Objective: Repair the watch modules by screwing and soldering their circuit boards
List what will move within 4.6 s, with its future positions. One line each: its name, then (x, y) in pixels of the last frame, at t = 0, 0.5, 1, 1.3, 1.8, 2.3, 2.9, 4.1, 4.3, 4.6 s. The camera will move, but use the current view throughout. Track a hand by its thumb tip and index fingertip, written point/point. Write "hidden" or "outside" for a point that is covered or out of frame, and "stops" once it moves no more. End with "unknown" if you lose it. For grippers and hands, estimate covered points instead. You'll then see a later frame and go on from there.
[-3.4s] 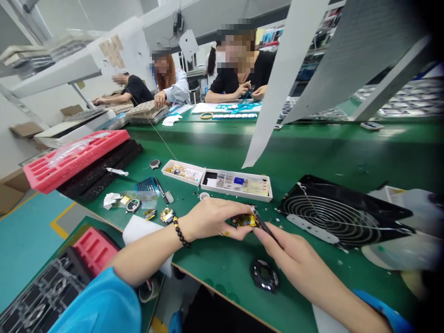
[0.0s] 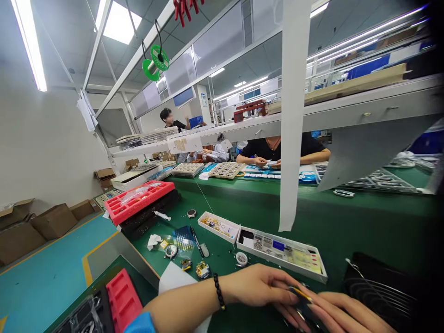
watch module with yellow tape and screen: (300, 297) (301, 300) (300, 299) (305, 300) (308, 298) (312, 304) (307, 312) (309, 309) (309, 307) (307, 311)
left hand: (306, 306)/(312, 300) (303, 309)/(312, 301) (311, 311)/(318, 325) (300, 287)/(329, 323) (306, 293)/(323, 311) (308, 292)/(318, 316) (312, 298)/(309, 314) (302, 301)/(314, 301) (306, 309)/(313, 299) (311, 320)/(312, 296)

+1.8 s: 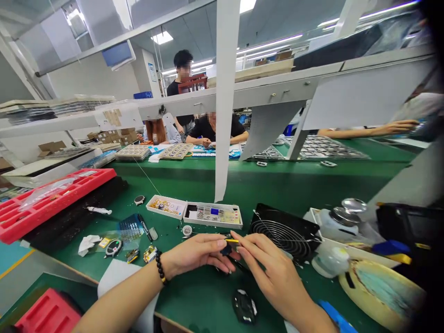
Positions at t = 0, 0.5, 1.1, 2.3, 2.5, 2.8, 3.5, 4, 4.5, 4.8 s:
watch module with yellow tape and screen: (230, 245) (232, 249) (229, 255) (230, 252) (230, 251) (229, 254) (225, 253) (226, 253) (222, 259) (224, 263)
left hand: (229, 243)/(238, 250) (230, 242)/(236, 254) (233, 245)/(230, 254) (226, 249)/(234, 245) (228, 254)/(233, 243) (231, 262)/(233, 241) (229, 251)/(233, 241) (227, 249)/(232, 239) (233, 246)/(221, 254) (235, 250)/(220, 255)
right hand: (243, 249)/(230, 233) (240, 248)/(236, 243) (235, 252)/(229, 249) (230, 265)/(221, 234) (232, 263)/(221, 233) (226, 268)/(220, 242) (225, 266)/(220, 237) (229, 267)/(222, 238) (225, 270)/(223, 243) (224, 267)/(227, 264)

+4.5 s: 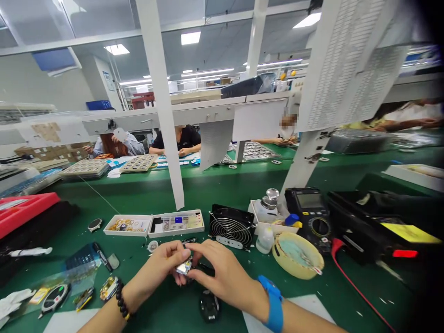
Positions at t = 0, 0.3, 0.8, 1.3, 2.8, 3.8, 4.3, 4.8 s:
watch module with yellow tape and screen: (185, 265) (187, 269) (189, 266) (191, 266) (70, 303) (83, 296) stops
watch module with yellow tape and silver rim: (84, 299) (84, 299) (84, 299) (84, 299) hidden (54, 329) (48, 325) (55, 320)
left hand: (191, 249)/(184, 261) (193, 253)/(183, 262) (191, 251)/(189, 258) (193, 256)/(195, 245) (74, 304)/(79, 287) (64, 324)/(67, 309) (73, 312)/(68, 299) (82, 301)/(76, 289)
right hand: (187, 275)/(184, 249) (187, 273)/(189, 269) (189, 258)/(197, 275) (187, 267)/(191, 278) (189, 260)/(189, 272) (186, 273)/(185, 281) (187, 277)/(184, 282) (188, 277)/(184, 281)

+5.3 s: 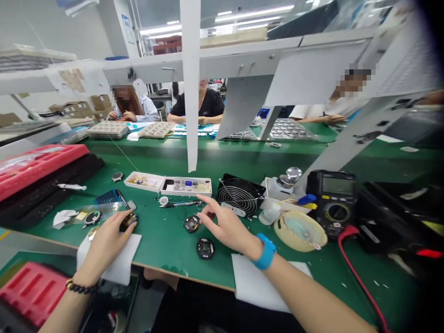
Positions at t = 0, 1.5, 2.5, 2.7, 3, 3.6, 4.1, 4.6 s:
round watch module with exposed circuit board: (130, 220) (206, 198) stops
left hand: (135, 220)/(133, 210) (206, 205)/(209, 188) (207, 207)/(209, 190) (207, 208)/(210, 189) (207, 210)/(210, 190) stops
right hand: (199, 214)/(194, 196) (212, 191)/(200, 196) (209, 195)/(199, 197) (211, 194)/(200, 199) (212, 193)/(202, 203) (211, 194)/(199, 202) (211, 194)/(199, 203) (213, 191)/(199, 206)

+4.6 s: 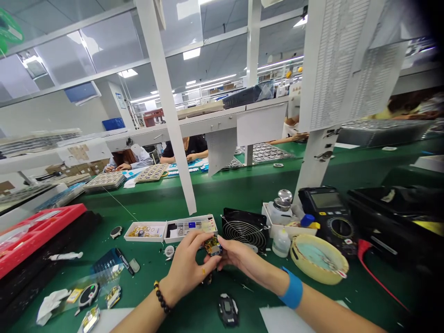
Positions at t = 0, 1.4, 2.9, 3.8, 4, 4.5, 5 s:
round watch module with exposed circuit board: (213, 246) (216, 248) (213, 247) (209, 241) (206, 240) (205, 239) (210, 241)
left hand: (215, 257)/(214, 237) (212, 257)/(217, 238) (218, 257)/(212, 238) (211, 250)/(209, 240) (211, 247)/(206, 242) (211, 242)/(214, 237) (204, 236)/(213, 235)
right hand: (216, 235)/(207, 255) (210, 248)/(216, 248) (215, 240)/(214, 241) (216, 239)/(213, 239) (216, 241)/(211, 234) (211, 251)/(207, 232) (213, 250)/(210, 233)

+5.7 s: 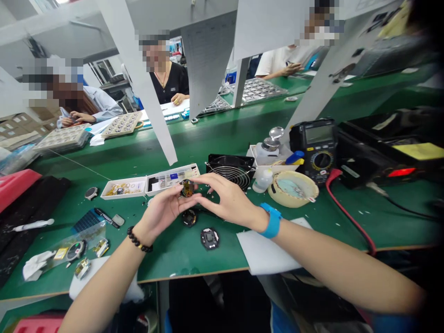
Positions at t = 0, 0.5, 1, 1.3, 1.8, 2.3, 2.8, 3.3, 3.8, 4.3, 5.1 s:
black tweezers: hidden (201, 213) (199, 195) (206, 203) (208, 189) (211, 202) (210, 203) (210, 203) (213, 202) stops
round watch module with exposed circuit board: (187, 189) (177, 185) (166, 179) (168, 181) (178, 186) (183, 195) (184, 196) (185, 198) (187, 198) stops
left hand: (183, 187)/(191, 183) (179, 180)/(184, 176) (168, 175)/(167, 175) (170, 178)/(171, 172) (180, 185)/(178, 176) (184, 190)/(181, 184) (186, 192)/(184, 186) (189, 194)/(185, 189) (190, 193)/(187, 189) (191, 191)/(187, 189) (193, 190)/(192, 190)
right hand: (198, 197)/(191, 182) (205, 219)/(210, 212) (201, 202)/(205, 202) (197, 205)/(196, 205) (202, 193)/(194, 187) (199, 201)/(187, 194) (199, 201)/(186, 194) (201, 201)/(185, 194) (201, 198)/(187, 193) (202, 200)/(188, 194) (202, 199)/(190, 193)

